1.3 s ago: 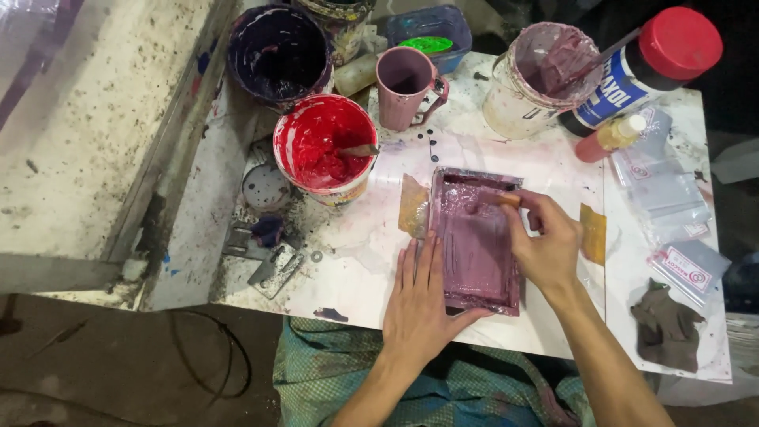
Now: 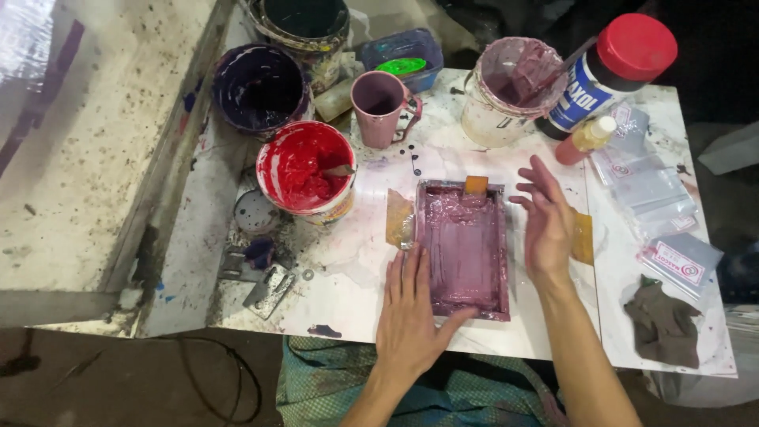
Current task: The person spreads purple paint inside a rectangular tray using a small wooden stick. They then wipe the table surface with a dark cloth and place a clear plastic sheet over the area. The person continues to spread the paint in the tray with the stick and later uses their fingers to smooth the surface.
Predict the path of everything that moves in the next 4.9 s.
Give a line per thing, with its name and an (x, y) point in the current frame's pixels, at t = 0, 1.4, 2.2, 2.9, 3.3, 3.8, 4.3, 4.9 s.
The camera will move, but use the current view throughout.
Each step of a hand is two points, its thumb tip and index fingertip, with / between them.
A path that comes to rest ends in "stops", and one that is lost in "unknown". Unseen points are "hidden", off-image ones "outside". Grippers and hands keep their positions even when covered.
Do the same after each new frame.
purple-stained rectangular tray (screen frame): (463, 250) (416, 232) (526, 257) (519, 254) (532, 255) (520, 255) (510, 250) (508, 251)
small wooden squeegee stick: (476, 190) (476, 190) (476, 190) (476, 190) (476, 190) (552, 219) (506, 260) (497, 280)
left hand: (473, 310)/(421, 251) (376, 278)/(376, 273) (488, 295)/(475, 269) (490, 295)/(470, 266) (538, 323)/(481, 250) (536, 324)/(479, 249) (533, 323)/(473, 248) (530, 325)/(471, 249)
right hand: (535, 194)/(534, 159) (607, 211)/(575, 179) (579, 309)/(576, 281) (566, 305)/(567, 279) (581, 254)/(590, 223) (533, 227)/(530, 214) (541, 284)/(516, 260) (525, 297)/(511, 277)

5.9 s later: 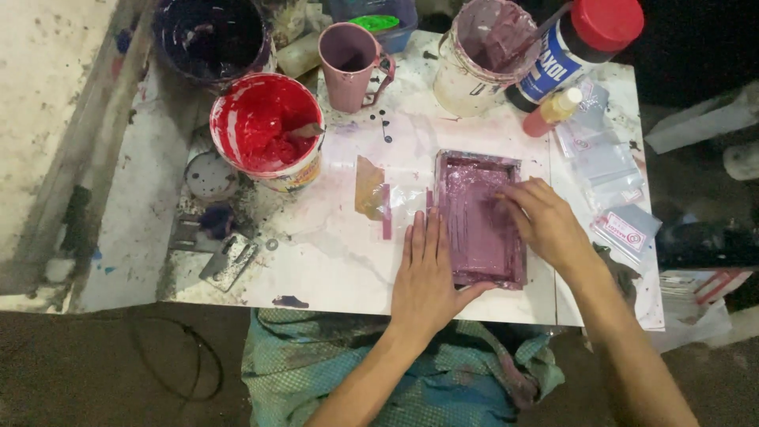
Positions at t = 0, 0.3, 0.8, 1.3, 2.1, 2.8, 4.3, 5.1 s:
small wooden squeegee stick: (499, 197) (489, 253) (475, 205) (465, 192) (458, 250) (478, 248) (504, 182) (508, 163)
left hand: (496, 293)/(444, 222) (497, 293)/(444, 222) (497, 292)/(444, 220) (496, 291)/(444, 220) (492, 289)/(443, 214) (498, 290)/(443, 215) (499, 289)/(441, 213) (456, 257)/(436, 224)
right hand: (499, 207)/(494, 198) (496, 256)/(485, 249) (482, 211)/(475, 208) (470, 200)/(466, 196) (464, 254)/(453, 249) (484, 252)/(478, 246) (509, 191)/(507, 178) (561, 191)/(557, 170)

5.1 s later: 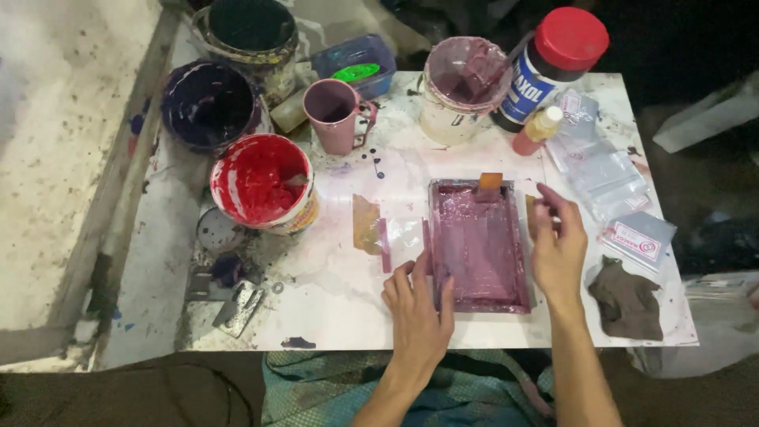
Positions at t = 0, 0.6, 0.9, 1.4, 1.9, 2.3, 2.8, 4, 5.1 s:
purple-stained rectangular tray (screen frame): (478, 246) (482, 246) (494, 248) (561, 251) (505, 245) (504, 244) (506, 243) (496, 239) (494, 239)
small wooden squeegee stick: (490, 185) (490, 185) (490, 185) (490, 185) (490, 185) (490, 185) (490, 185) (512, 266) (500, 247)
left hand: (450, 284)/(427, 252) (377, 260)/(376, 222) (377, 260)/(374, 222) (356, 265)/(357, 231) (357, 265)/(358, 227) (357, 266)/(358, 229) (369, 261)/(365, 230) (517, 305)/(469, 248) (515, 307)/(467, 248)
right hand: (545, 209)/(542, 187) (432, 313)/(518, 264) (464, 317)/(543, 261) (531, 324)/(613, 277) (470, 312)/(544, 255) (464, 310)/(541, 255) (544, 262)/(579, 222) (535, 283)/(511, 263) (510, 256)/(498, 244)

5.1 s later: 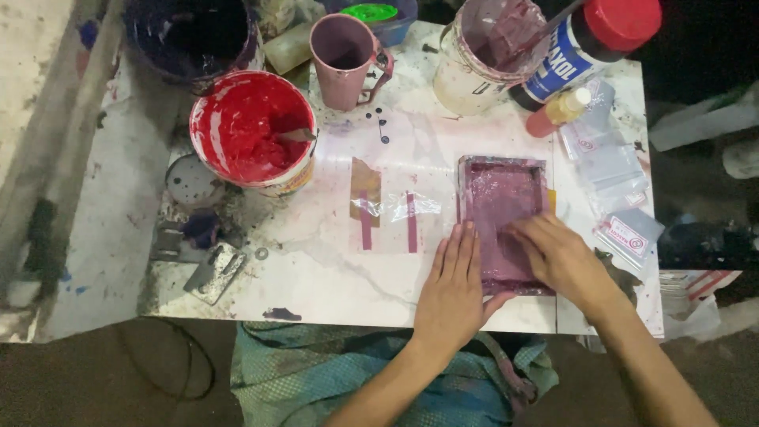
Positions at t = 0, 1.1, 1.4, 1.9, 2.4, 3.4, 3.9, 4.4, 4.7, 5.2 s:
purple-stained rectangular tray (screen frame): (505, 225) (510, 228) (508, 226) (512, 228) (513, 232) (510, 230) (509, 230) (571, 211) (527, 28) (509, 40)
small wooden squeegee stick: (506, 234) (515, 200) (524, 235) (527, 194) (547, 191) outside stops
left hand: (517, 296)/(477, 232) (519, 298)/(478, 234) (519, 296)/(478, 233) (521, 299)/(480, 235) (521, 298)/(481, 234) (482, 275)/(461, 224) (349, 226)/(361, 197) (345, 230)/(361, 197) (351, 228)/(362, 197) (361, 227)/(363, 195)
right hand: (516, 244)/(506, 230) (518, 212)/(508, 198) (530, 246)/(522, 236) (524, 199)/(524, 189) (539, 197)/(538, 188) (515, 250)/(572, 209) (462, 287)/(550, 240) (571, 294)/(619, 226) (487, 122)/(607, 47) (536, 138)/(605, 89)

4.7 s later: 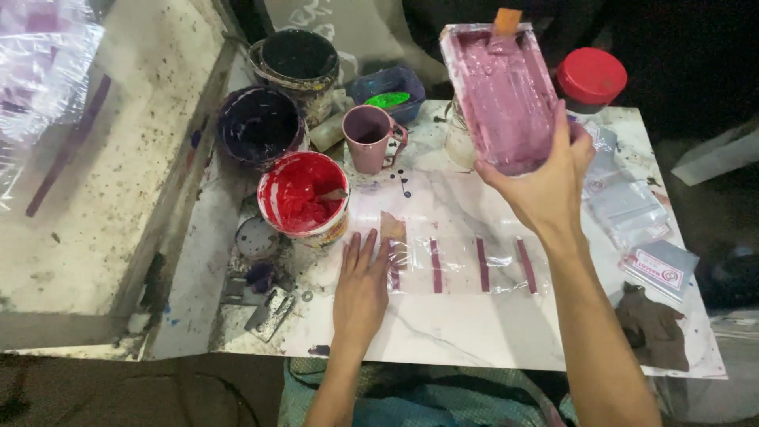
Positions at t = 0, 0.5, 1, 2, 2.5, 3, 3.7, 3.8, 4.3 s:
dark cloth: (653, 329) (653, 329) (653, 329) (653, 329) (653, 329) (653, 329) (569, 338) (585, 327) (622, 310)
right hand: (479, 167)/(568, 102) (522, 176)/(576, 132) (539, 270)/(541, 264) (563, 267)/(565, 257) (631, 261)/(633, 246) (623, 209)/(618, 201) (573, 318)/(576, 320) (591, 319)/(594, 314) (582, 181)/(587, 173)

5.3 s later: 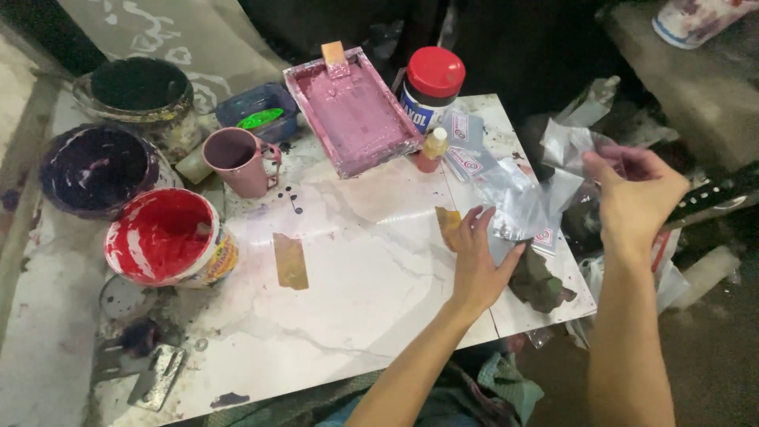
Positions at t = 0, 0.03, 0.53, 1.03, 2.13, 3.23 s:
plain clear plastic sheet: (572, 152) (568, 153) (562, 166) (649, 242) (373, 266) (374, 269)
pile of clear plastic sheets: (519, 199) (521, 201) (523, 191) (518, 193) (489, 207) (489, 207)
left hand: (522, 245)/(495, 210) (529, 241)/(500, 204) (512, 179)/(517, 174) (512, 199)/(515, 190) (296, 274)/(289, 264) (317, 299)/(300, 264)
right hand: (586, 153)/(598, 147) (579, 154)/(591, 153) (576, 152)/(578, 150) (751, 247)/(732, 211) (453, 245)/(453, 247) (432, 263)/(438, 244)

